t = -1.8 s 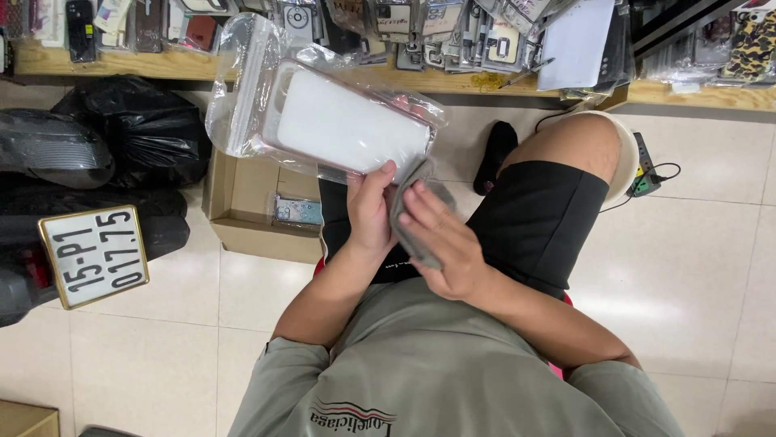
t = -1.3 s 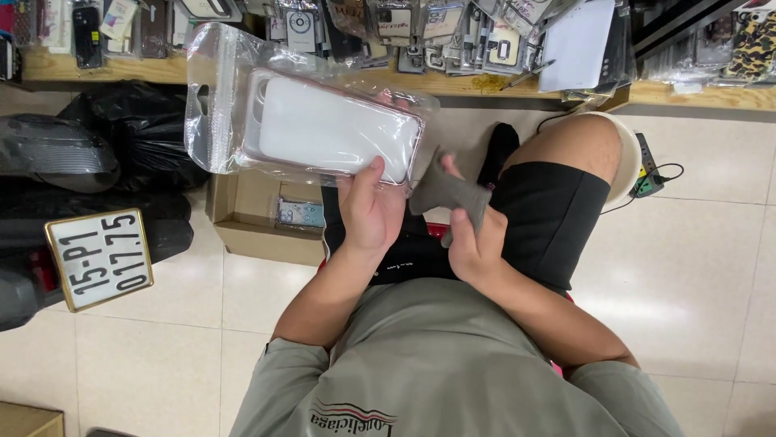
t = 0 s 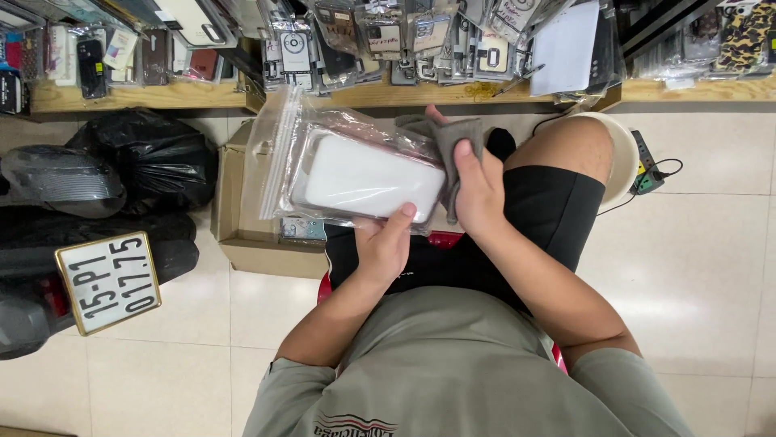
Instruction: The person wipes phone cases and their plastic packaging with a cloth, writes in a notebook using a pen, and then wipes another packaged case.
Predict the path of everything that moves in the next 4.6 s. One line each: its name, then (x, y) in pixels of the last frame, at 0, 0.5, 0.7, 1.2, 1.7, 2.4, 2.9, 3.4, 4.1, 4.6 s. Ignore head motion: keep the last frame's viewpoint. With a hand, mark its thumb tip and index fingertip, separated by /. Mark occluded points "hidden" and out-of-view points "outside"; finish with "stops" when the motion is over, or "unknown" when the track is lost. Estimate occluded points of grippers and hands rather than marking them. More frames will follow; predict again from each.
pink phone case in clear zip bag: (358, 172) (339, 146) (369, 157) (404, 164) (379, 160) (382, 154) (425, 188) (376, 149) (419, 189) (409, 191)
grey cleaning cloth: (453, 152) (424, 175) (430, 183) (461, 151) (417, 158) (471, 174) (424, 159) (396, 239) (420, 191) (429, 178)
left hand: (413, 204)/(386, 168) (384, 180)/(373, 155) (410, 192)/(399, 170) (414, 197)/(404, 207) (402, 193)/(383, 157) (396, 187)/(367, 142) (406, 229)/(417, 201) (347, 173)/(331, 122) (400, 208)/(383, 157) (421, 203)/(425, 200)
right hand: (468, 150)/(449, 127) (425, 198)/(414, 166) (435, 188)/(419, 155) (481, 141)/(472, 152) (422, 188)/(412, 145) (475, 204)/(454, 165) (404, 225)/(390, 167) (413, 291)/(376, 258) (403, 267)/(372, 214) (436, 254)/(410, 193)

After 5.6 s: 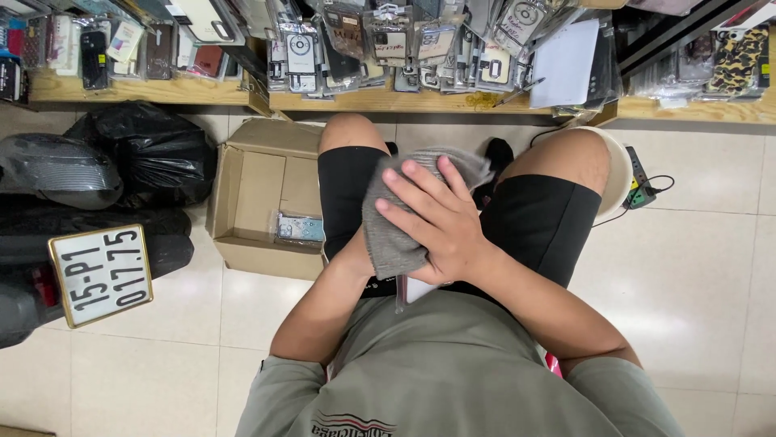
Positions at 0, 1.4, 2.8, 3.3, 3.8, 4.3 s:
pink phone case in clear zip bag: (416, 231) (428, 205) (378, 151) (348, 131) (359, 152) (245, 237)
grey cleaning cloth: (415, 206) (453, 160) (399, 203) (453, 216) (481, 180) (476, 181)
left hand: (407, 200)/(435, 166) (429, 220)/(425, 144) (348, 172)/(392, 151) (335, 148)/(329, 104) (341, 155)/(330, 130) (241, 248)/(233, 245)
right hand: (395, 268)/(374, 204) (461, 149)/(439, 150) (383, 265)/(361, 220) (486, 186)/(470, 200) (514, 155)/(486, 156) (503, 157)/(488, 157)

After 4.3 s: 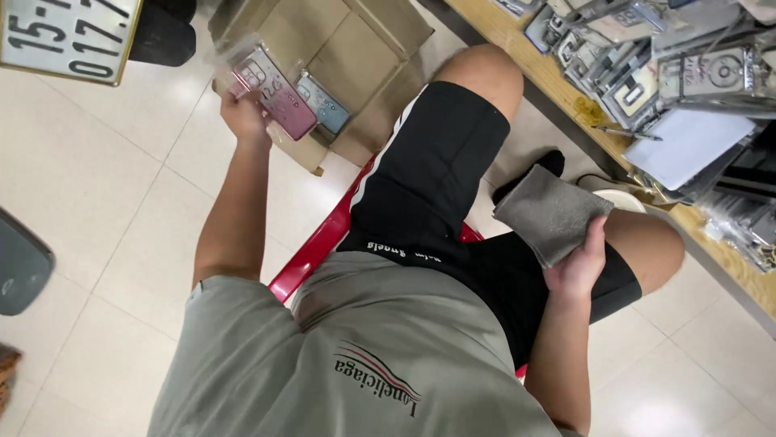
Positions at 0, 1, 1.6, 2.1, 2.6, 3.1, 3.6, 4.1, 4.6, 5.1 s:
pink phone case in clear zip bag: (269, 89) (297, 73) (320, 94) stops
grey cleaning cloth: (552, 214) (550, 230) (553, 223) (471, 153) (432, 165) (417, 166) (419, 171) (426, 171) stops
ballpoint pen: (630, 134) (630, 134) (630, 134) (630, 134) (630, 134) (649, 108) (694, 179) (693, 173) (689, 189) (690, 191)
left hand: (256, 95)/(249, 86) (328, 109)/(326, 84) (374, 71)/(373, 57) (465, 120)/(470, 97) (434, 149)/(434, 129) (408, 152)/(402, 137) (403, 154)/(395, 113) (406, 156)/(401, 116) (409, 158)/(404, 120) (411, 158)/(407, 120)
right hand: (603, 219)/(578, 197) (573, 198)/(564, 201) (596, 207)/(573, 202) (532, 149)/(511, 131) (698, 171)/(711, 158) (625, 126)/(629, 112) (680, 176)/(693, 180) (673, 170)/(662, 181) (676, 172)/(680, 183) (678, 165)/(677, 175)

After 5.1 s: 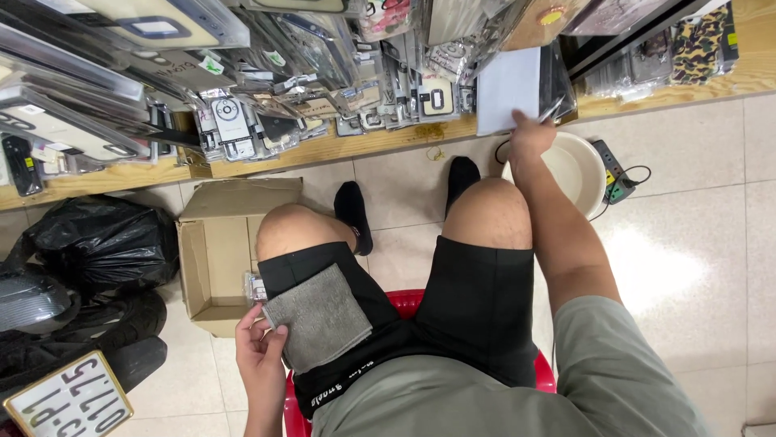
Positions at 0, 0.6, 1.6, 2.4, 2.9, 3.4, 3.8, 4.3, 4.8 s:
white lined notebook: (508, 90) (517, 82) (527, 86) (410, 251) (374, 340) (392, 384) (392, 429) outside outside
ballpoint pen: (549, 113) (569, 83) (586, 89) (527, 300) (549, 404) (512, 428) (459, 428) outside outside
left hand: (282, 329)/(261, 307) (284, 329)/(262, 306) (278, 329)/(258, 312) (390, 279)/(384, 231) (368, 369)/(347, 320) (372, 392)/(370, 340) (371, 432)/(375, 361) outside/(383, 365) outside/(379, 374)
right hand: (515, 109)/(528, 112) (534, 89)/(549, 86) (545, 96)/(562, 92) (470, 313)/(477, 298) outside/(518, 398) (545, 418)/(483, 425) (443, 434)/(420, 384) (404, 418)/(421, 431) (399, 414)/(414, 435)

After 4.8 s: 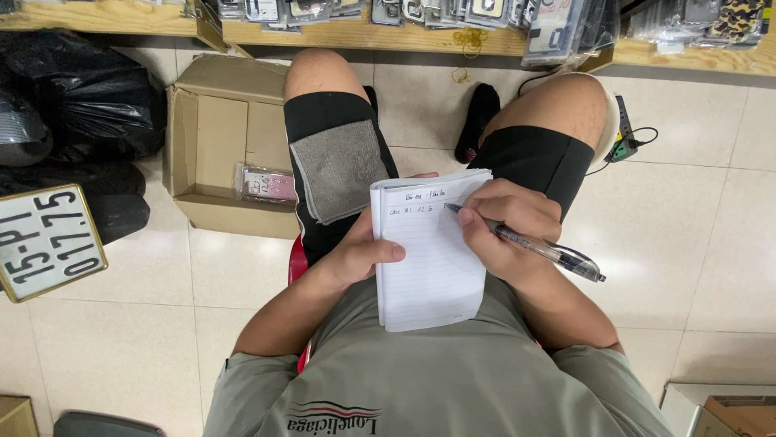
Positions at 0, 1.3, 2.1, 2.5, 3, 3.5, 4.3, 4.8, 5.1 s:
grey cleaning cloth: (338, 169) (338, 169) (338, 169) (338, 169) (338, 169) (338, 169) (348, 175) (360, 168) (376, 151)
white lined notebook: (430, 250) (429, 195) (647, 91) (662, 77) outside (564, 1) stops
ballpoint pen: (525, 242) (507, 175) (670, 194) (674, 134) (597, 21) (585, 13) outside stops
left hand: (404, 258)/(432, 180) (406, 173)/(402, 140) (411, 168)/(416, 137) (406, 164)/(413, 149) (392, 150)/(401, 144) (336, 140)/(338, 138) (313, 173)/(306, 174) (340, 149)/(328, 150) (341, 152)/(327, 155)
right hand: (459, 201)/(471, 223) (499, 134)/(508, 158) (636, 137)/(659, 123) (656, 102)/(669, 100) (586, 13)/(593, 2) (589, 17)/outside outside (383, 150)/(380, 128) (404, 145)/(401, 111)

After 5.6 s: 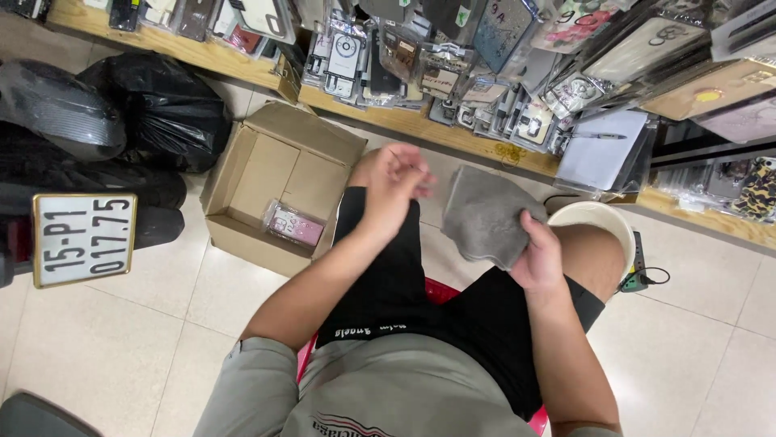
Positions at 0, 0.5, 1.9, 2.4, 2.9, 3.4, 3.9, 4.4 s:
grey cleaning cloth: (491, 216) (541, 199) (528, 235) (520, 255) (506, 227) (472, 255) (495, 276) (473, 274)
clear phone case in Fashion Case package: (344, 58) (344, 64) (504, 161) (463, 209) (467, 226) (469, 201) (426, 188) (415, 240)
left hand: (425, 169)/(418, 153) (345, 93)/(322, 107) (480, 254)/(468, 208) (446, 244)/(471, 225) (452, 256)/(471, 226) (429, 250)/(461, 235) (414, 244)/(436, 175) (420, 304)/(433, 220)
right hand: (522, 209)/(512, 199) (553, 197)/(595, 164) (547, 240)/(563, 216) (500, 272)/(547, 238) (488, 292)/(533, 241) (457, 337)/(448, 277) (520, 312)/(498, 282) (459, 339)/(478, 276)

